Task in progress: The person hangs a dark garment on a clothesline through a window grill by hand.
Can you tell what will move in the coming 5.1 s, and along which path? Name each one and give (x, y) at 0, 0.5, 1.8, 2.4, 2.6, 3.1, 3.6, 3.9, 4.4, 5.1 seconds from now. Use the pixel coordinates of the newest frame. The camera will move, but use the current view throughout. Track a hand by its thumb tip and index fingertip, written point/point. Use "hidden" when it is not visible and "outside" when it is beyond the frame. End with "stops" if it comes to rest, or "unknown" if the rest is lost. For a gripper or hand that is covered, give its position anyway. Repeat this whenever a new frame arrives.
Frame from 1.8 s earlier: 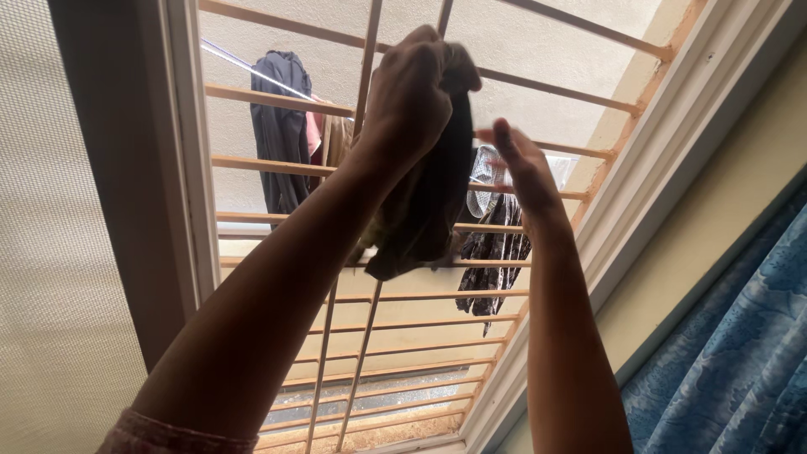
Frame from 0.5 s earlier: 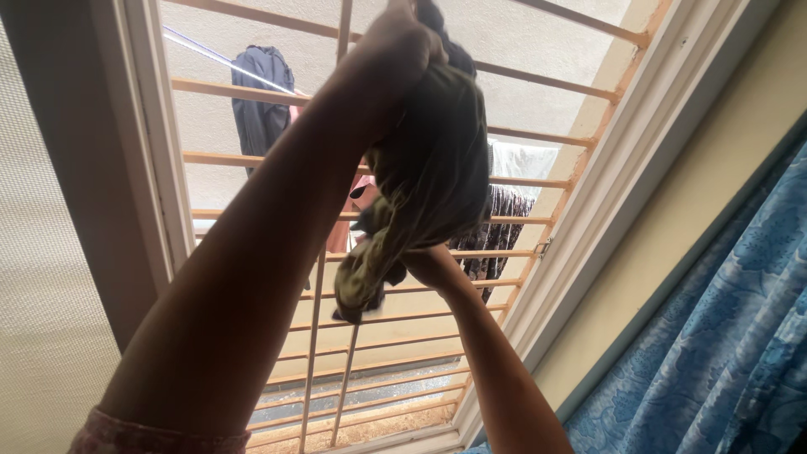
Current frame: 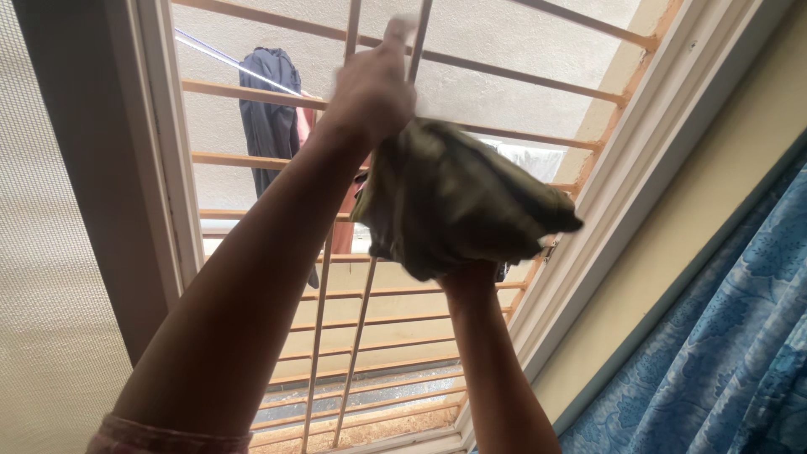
dark olive green cloth: (454, 202) (446, 294) (526, 210) (563, 145) (484, 139) (451, 162) (440, 170) (442, 171) (445, 154) (440, 165)
left hand: (409, 83)/(399, 14) (450, 141)/(437, 116) (487, 180)/(486, 174) (433, 54)/(447, 39) (448, 114)/(457, 70) (430, 144)/(475, 96) (435, 115)/(479, 77) (439, 113)/(470, 94) (429, 135)/(440, 95) (432, 133)/(428, 116)
right hand: (410, 216)/(398, 211) (431, 235)/(424, 224) (492, 207)/(495, 187) (484, 135)/(508, 113) (429, 125)/(456, 96) (429, 115)/(434, 91) (425, 123)/(436, 117) (424, 122)/(430, 118) (449, 142)/(457, 115) (437, 134)/(445, 129)

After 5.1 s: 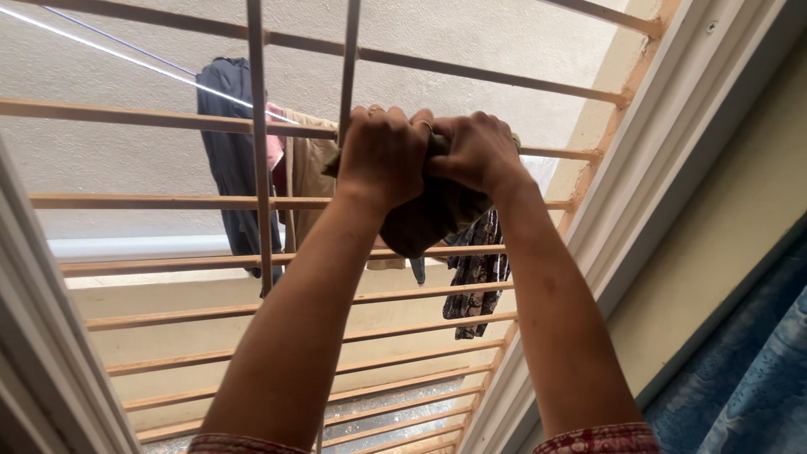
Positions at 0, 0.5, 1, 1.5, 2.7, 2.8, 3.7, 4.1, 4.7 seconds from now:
dark olive green cloth: (429, 195) (443, 212) (428, 193) (428, 184) (442, 193) (439, 195) (434, 187) (439, 190) (436, 194)
left hand: (416, 156)/(410, 135) (421, 166)/(407, 172) (414, 145)/(407, 134) (415, 127)/(409, 130) (420, 151)/(405, 151) (421, 153)/(405, 150) (419, 126)/(412, 128) (423, 143)/(411, 139) (421, 140)/(411, 138)
right hand: (423, 156)/(434, 149) (442, 174)/(432, 170) (426, 157)/(435, 148) (423, 135)/(440, 140) (432, 162)/(440, 157) (430, 161)/(441, 157) (434, 131)/(448, 140) (434, 158)/(447, 153) (427, 175)/(439, 141)

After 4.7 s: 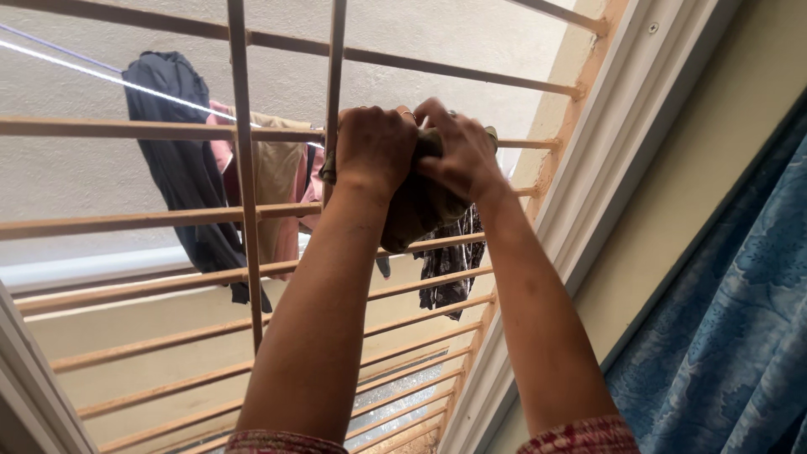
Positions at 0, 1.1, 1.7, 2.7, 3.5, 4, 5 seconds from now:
dark olive green cloth: (419, 187) (419, 179) (475, 175) (491, 167) (452, 177) (433, 181) (419, 181)
left hand: (401, 136)/(391, 135) (405, 155)/(385, 144) (453, 144)/(447, 137) (473, 128)/(468, 128) (438, 144)/(429, 138) (410, 146)/(403, 139) (393, 129)/(387, 126)
right hand: (409, 169)/(416, 136) (433, 169)/(420, 137) (492, 166)/(479, 139) (512, 166)/(505, 147) (472, 180)/(471, 154) (449, 182)/(452, 155) (424, 177)/(429, 156)

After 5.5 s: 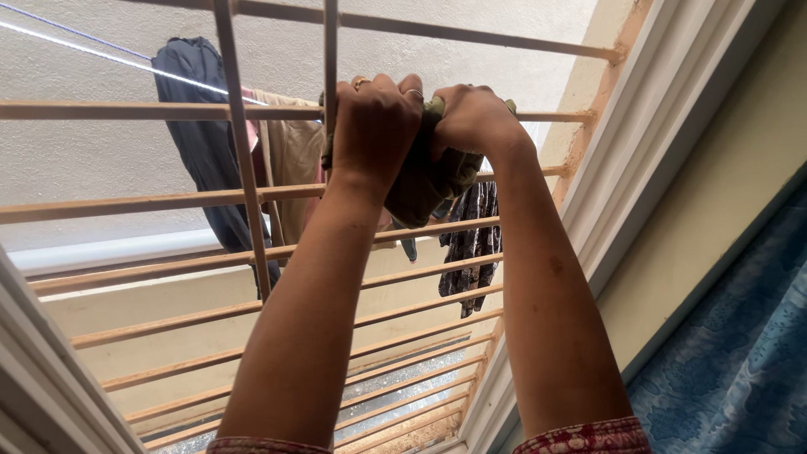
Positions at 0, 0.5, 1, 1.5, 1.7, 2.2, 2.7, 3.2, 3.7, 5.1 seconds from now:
dark olive green cloth: (422, 158) (416, 153) (428, 144) (515, 145) (511, 145) (513, 153) (512, 135) (442, 173) (414, 202) (415, 219)
left hand: (400, 98)/(393, 103) (391, 81)/(386, 85) (402, 83)/(395, 84) (501, 82)/(497, 88) (502, 94)/(497, 103) (500, 104)/(496, 93) (506, 128)/(494, 121) (411, 164)/(398, 162) (393, 185)/(396, 151) (390, 185)/(382, 186)
right hand: (434, 147)/(440, 132) (430, 140)/(435, 115) (444, 140)/(448, 108) (538, 120)/(542, 95) (550, 115)/(551, 101) (561, 119)/(572, 98) (542, 150)/(559, 101) (481, 193)/(488, 140) (411, 203)/(411, 164) (410, 201)/(408, 197)

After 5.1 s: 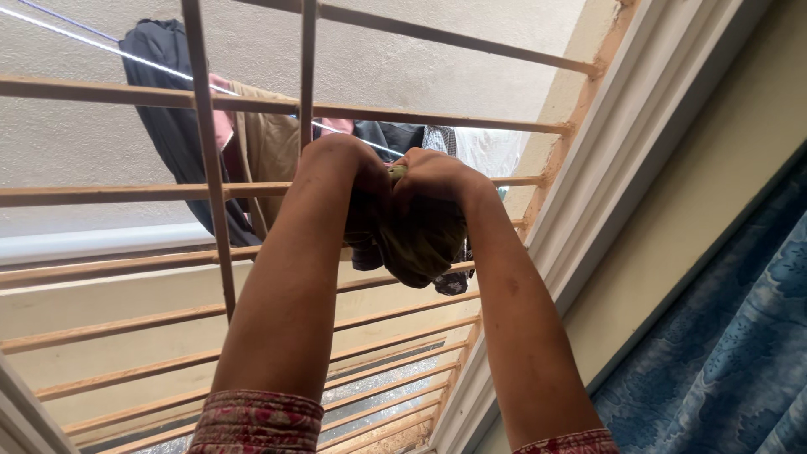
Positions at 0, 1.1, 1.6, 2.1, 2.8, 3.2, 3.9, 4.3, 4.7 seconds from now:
dark olive green cloth: (403, 221) (399, 213) (397, 210) (403, 190) (402, 195) (403, 195) (409, 212) (409, 215) (464, 212)
left hand: (380, 186)/(372, 186) (378, 191)/(367, 192) (380, 194)/(367, 191) (389, 142)/(383, 148) (390, 158)/(387, 157) (388, 162)/(384, 152) (393, 184)/(382, 182) (391, 184)/(378, 179) (453, 189)/(445, 180)
right hand: (399, 203)/(398, 199) (397, 205)/(381, 177) (393, 204)/(392, 181) (400, 165)/(416, 157) (394, 164)/(410, 160) (397, 157)/(414, 159) (401, 186)/(414, 179) (404, 193)/(426, 180) (460, 194)/(472, 172)

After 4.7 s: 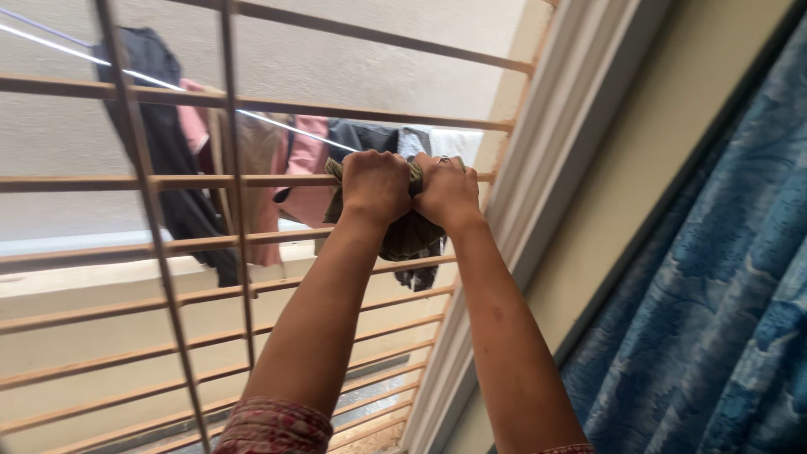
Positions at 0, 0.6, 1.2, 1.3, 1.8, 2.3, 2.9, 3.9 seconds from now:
dark olive green cloth: (411, 212) (423, 199) (425, 201) (429, 199) (415, 205) (389, 208) (358, 204) (347, 202)
left hand: (399, 191)/(392, 183) (424, 176)/(420, 170) (426, 178)/(423, 176) (425, 176)/(422, 172) (411, 176)/(410, 172) (388, 177)/(385, 175) (354, 162)/(350, 169) (336, 187)/(339, 163)
right hand: (407, 196)/(416, 175) (447, 168)/(455, 162) (452, 170)/(460, 162) (456, 166)/(465, 158) (437, 171)/(451, 167) (411, 181)/(433, 170) (375, 174)/(387, 166) (360, 189)/(365, 162)

